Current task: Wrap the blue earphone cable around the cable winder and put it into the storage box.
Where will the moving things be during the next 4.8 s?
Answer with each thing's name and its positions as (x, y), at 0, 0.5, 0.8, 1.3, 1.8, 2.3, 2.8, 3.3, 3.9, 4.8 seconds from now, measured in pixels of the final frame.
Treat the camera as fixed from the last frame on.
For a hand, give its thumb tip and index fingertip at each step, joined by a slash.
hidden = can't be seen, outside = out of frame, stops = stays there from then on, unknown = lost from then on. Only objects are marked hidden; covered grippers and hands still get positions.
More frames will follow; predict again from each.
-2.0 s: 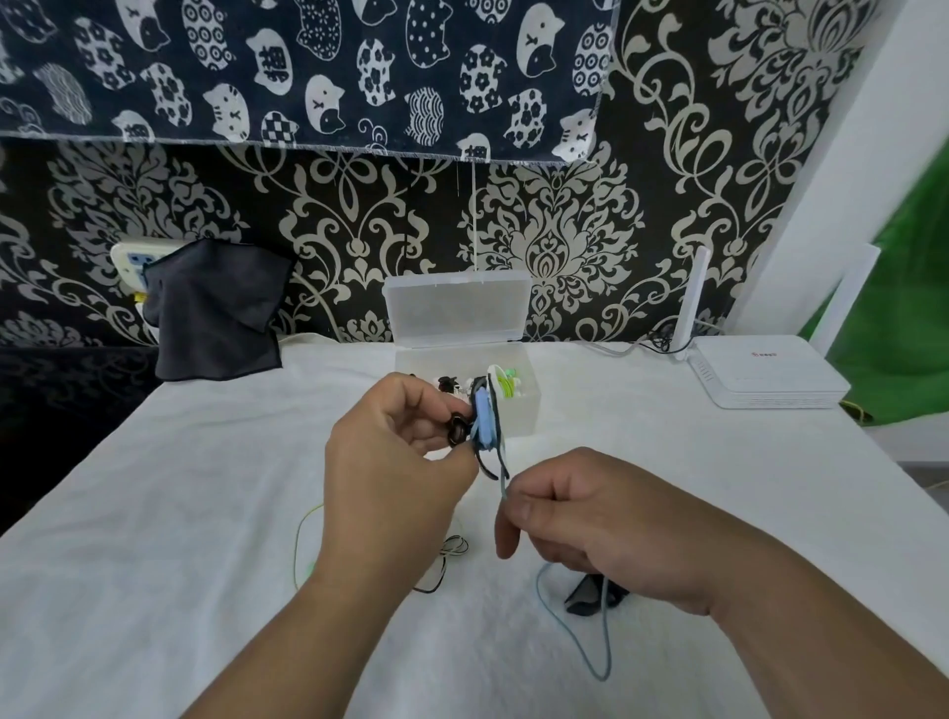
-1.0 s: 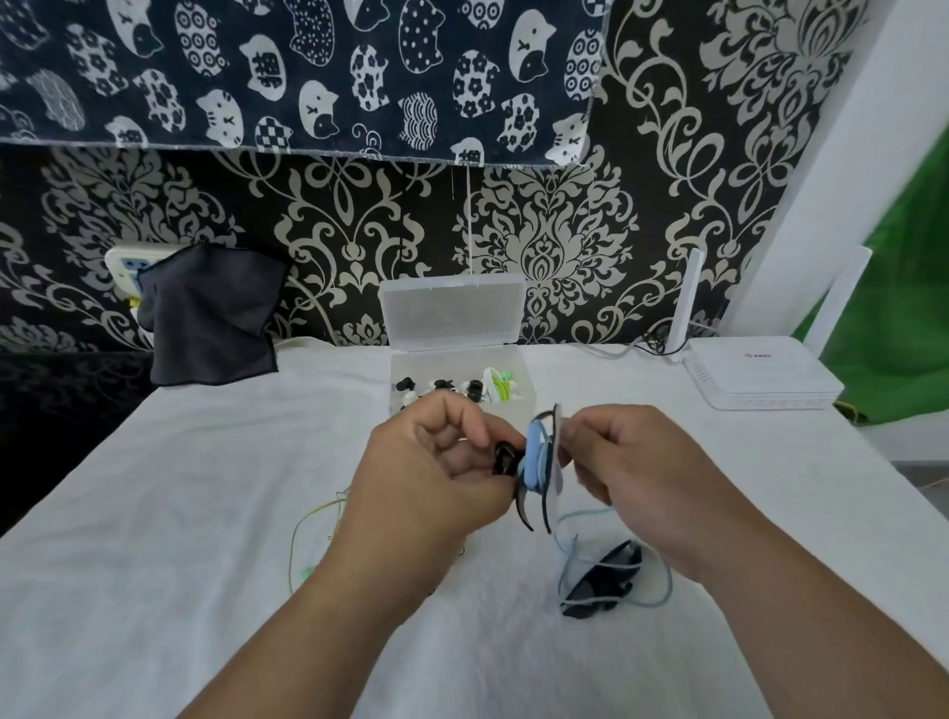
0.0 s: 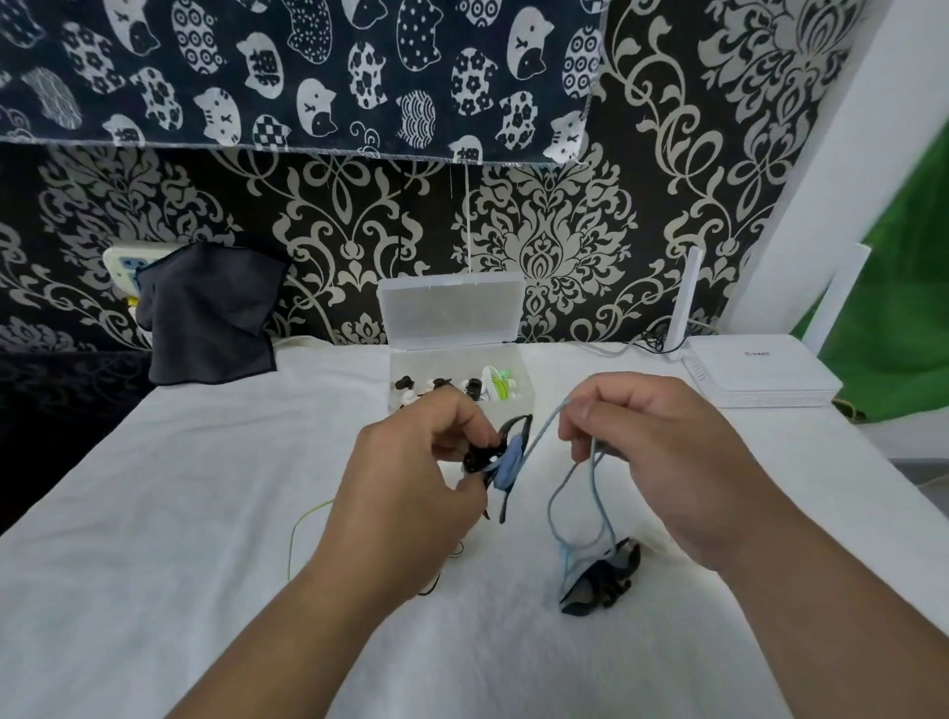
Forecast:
blue earphone cable: (510, 464) (535, 472) (542, 483) (521, 453) (463, 403) (454, 406) (475, 420) (508, 476) (538, 500) (386, 428)
black cable winder: (495, 461) (521, 474) (526, 483) (507, 458) (451, 410) (445, 411) (463, 426) (496, 471) (521, 494) (375, 426)
left hand: (471, 474)/(493, 443) (517, 501)/(519, 459) (510, 502)/(525, 469) (507, 480)/(499, 451) (448, 435)/(461, 366) (454, 429)/(468, 366) (460, 448)/(491, 390) (468, 480)/(539, 436) (507, 509)/(576, 482) (369, 444)/(411, 405)
right hand: (567, 407)/(557, 441) (567, 408)/(562, 455) (556, 405)/(554, 451) (558, 413)/(555, 459) (543, 526)/(488, 543) (496, 485)/(552, 542) (494, 513)/(551, 545) (517, 479)/(531, 531) (552, 424)/(563, 443) (839, 373)/(801, 397)

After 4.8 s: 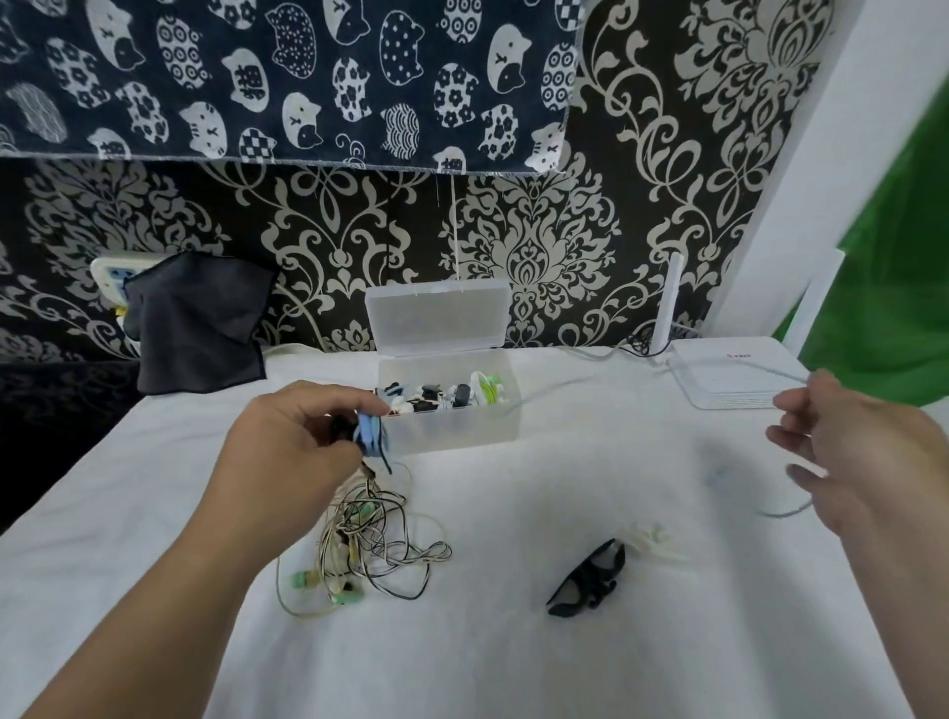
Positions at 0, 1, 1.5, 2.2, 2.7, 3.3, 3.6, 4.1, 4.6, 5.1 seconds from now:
blue earphone cable: (372, 434) (506, 496) (462, 421) (494, 487) (524, 482) (468, 429) (467, 428) (476, 446) (506, 473) (523, 490)
black cable winder: (360, 433) (488, 490) (449, 427) (477, 480) (507, 481) (453, 436) (453, 435) (460, 446) (488, 467) (506, 481)
left hand: (355, 451)/(395, 412) (463, 507)/(535, 476) (441, 451)/(446, 397) (454, 494)/(513, 459) (493, 503)/(529, 450) (455, 457)/(465, 405) (454, 453)/(464, 399) (439, 475)/(481, 418) (465, 485)/(518, 442) (477, 495)/(532, 461)
right hand: (812, 374)/(775, 398) (547, 409)/(542, 435) (467, 499)/(458, 543) (529, 427)/(521, 470) (548, 412)/(547, 457) (501, 472)/(513, 540) (493, 483)/(510, 548) (495, 494)/(500, 542) (526, 436)/(531, 470) (541, 438)/(531, 467)

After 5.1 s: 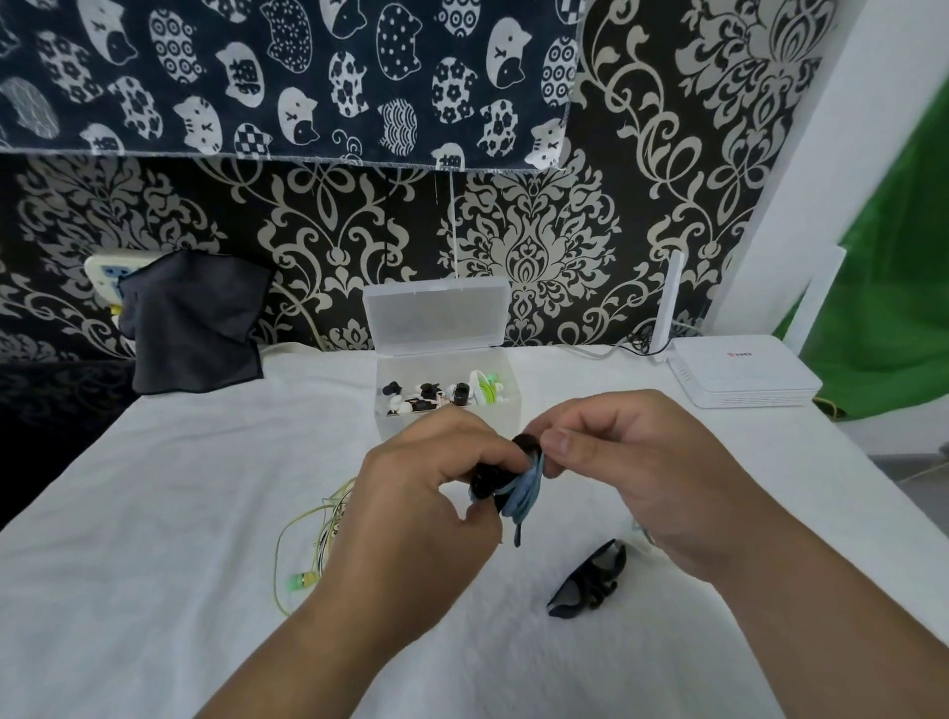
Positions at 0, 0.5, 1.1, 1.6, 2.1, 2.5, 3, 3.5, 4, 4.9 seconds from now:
blue earphone cable: (523, 491) (523, 498) (524, 477) (467, 433) (490, 491) (519, 495) (495, 450) (468, 462) (499, 506) (500, 497)
black cable winder: (506, 482) (505, 490) (506, 478) (452, 437) (476, 483) (501, 489) (478, 455) (452, 458) (482, 494) (499, 478)
left hand: (477, 496)/(532, 462) (484, 506)/(536, 477) (493, 499)/(525, 462) (451, 459)/(464, 412) (458, 498)/(507, 473) (484, 508)/(523, 472) (473, 475)/(487, 434) (433, 483)/(481, 448) (461, 509)/(507, 487) (450, 474)/(468, 464)
right hand: (542, 438)/(532, 468) (544, 406)/(541, 441) (546, 410)/(547, 466) (491, 478)/(485, 536) (529, 431)/(517, 475) (548, 404)/(539, 445) (513, 461)/(502, 519) (483, 485)/(479, 545) (509, 438)/(535, 468) (507, 440)/(507, 468)

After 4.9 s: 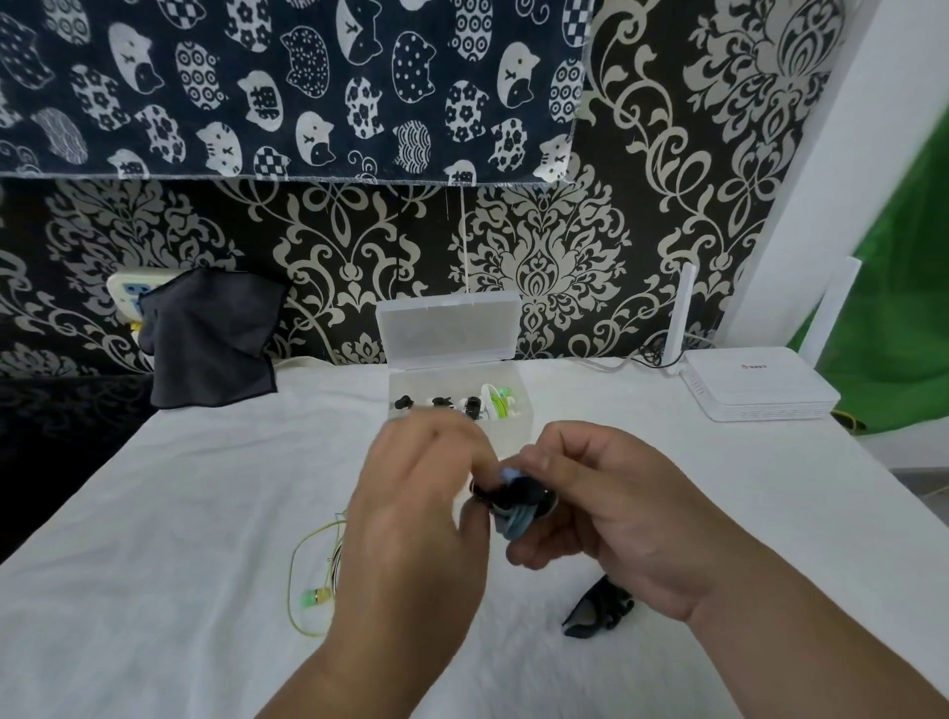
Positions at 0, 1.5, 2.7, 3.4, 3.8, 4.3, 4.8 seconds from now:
blue earphone cable: (516, 514) (494, 501) (463, 488) (493, 500) (480, 468) (490, 471) (496, 466)
black cable winder: (515, 495) (483, 492) (472, 496) (487, 488) (469, 474) (484, 479) (493, 474)
left hand: (465, 490)/(484, 482) (487, 527)/(513, 462) (502, 486)/(497, 463) (470, 449)/(489, 468) (447, 438)/(471, 445) (468, 448)/(482, 440) (482, 452)/(485, 445)
right hand: (522, 457)/(523, 485) (530, 472)/(510, 466) (496, 476)/(489, 469) (482, 480)/(480, 447) (486, 480)/(498, 443) (494, 468)/(496, 447) (500, 467)/(503, 440)

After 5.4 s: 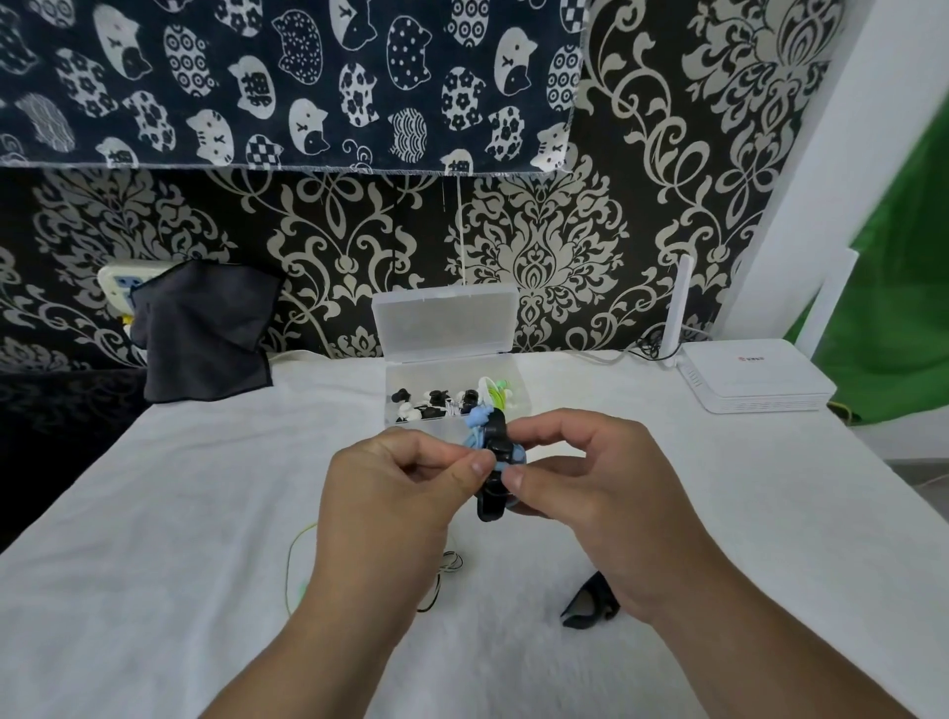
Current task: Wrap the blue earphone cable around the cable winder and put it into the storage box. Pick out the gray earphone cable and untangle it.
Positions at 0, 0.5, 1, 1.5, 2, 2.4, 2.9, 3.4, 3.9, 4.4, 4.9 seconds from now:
blue earphone cable: (488, 446) (480, 461) (485, 467) (487, 471) (487, 475) (487, 473) (483, 482) (459, 475) (468, 432) (475, 401) (444, 407)
black cable winder: (494, 467) (493, 474) (497, 478) (500, 484) (497, 493) (500, 485) (496, 500) (447, 483) (469, 386) (466, 402) (449, 400)
gray earphone cable: (442, 572) (442, 572) (442, 572) (442, 572) (442, 572) (442, 572) (442, 572) (442, 572) (442, 572) (442, 572) (385, 567)
left hand: (492, 454)/(486, 465) (495, 487)/(462, 443) (492, 493)/(479, 454) (509, 506)/(479, 450) (486, 492)/(479, 457) (487, 478)/(482, 453) (479, 500)/(480, 469) (470, 462)/(441, 452) (476, 378)/(444, 384) (450, 395)/(467, 403) (343, 518)/(379, 472)
right hand: (504, 473)/(501, 435) (514, 467)/(497, 444) (519, 465)/(493, 440) (518, 465)/(490, 446) (516, 470)/(486, 459) (524, 466)/(491, 442) (511, 478)/(478, 453) (511, 479)/(512, 470) (545, 463)/(536, 453) (535, 467)/(523, 460) (453, 548)/(452, 556)

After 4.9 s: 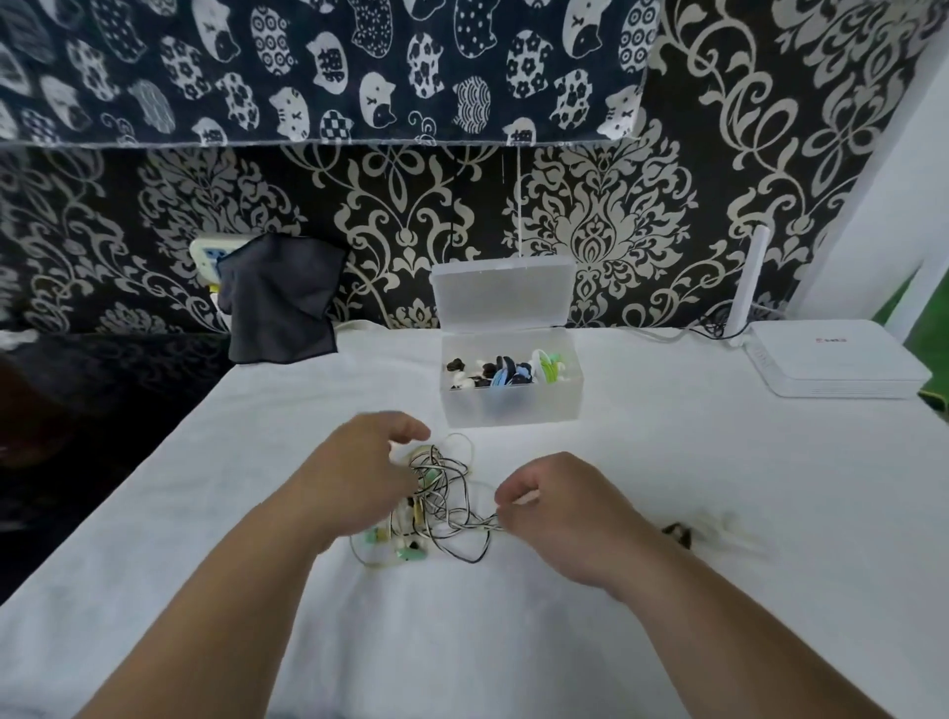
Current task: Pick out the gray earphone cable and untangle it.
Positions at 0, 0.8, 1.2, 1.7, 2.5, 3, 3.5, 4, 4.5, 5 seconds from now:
gray earphone cable: (448, 507) (509, 454) (519, 470) (508, 444) (517, 461) (467, 415) (453, 435) (459, 425) (513, 444) (514, 461)
green earphone cable: (397, 519) (423, 446) (396, 450) (488, 446) (516, 505) (448, 486) (429, 484) (432, 513) (534, 517) (534, 517)
left hand: (403, 473)/(436, 433) (369, 405)/(386, 397) (296, 412)/(320, 396) (532, 447)/(534, 384) (560, 448)/(542, 433) (391, 421)/(410, 399) (357, 400)/(378, 386) (316, 372)/(350, 388) (345, 363)/(341, 390) (478, 470)/(483, 437)
right hand: (504, 506)/(502, 514) (585, 399)/(578, 399) (599, 456)/(609, 462) (553, 387)/(556, 432) (550, 387)/(540, 442) (664, 335)/(645, 374) (611, 376)/(619, 453) (692, 389)/(703, 401) (757, 347)/(797, 365) (686, 345)/(698, 375)

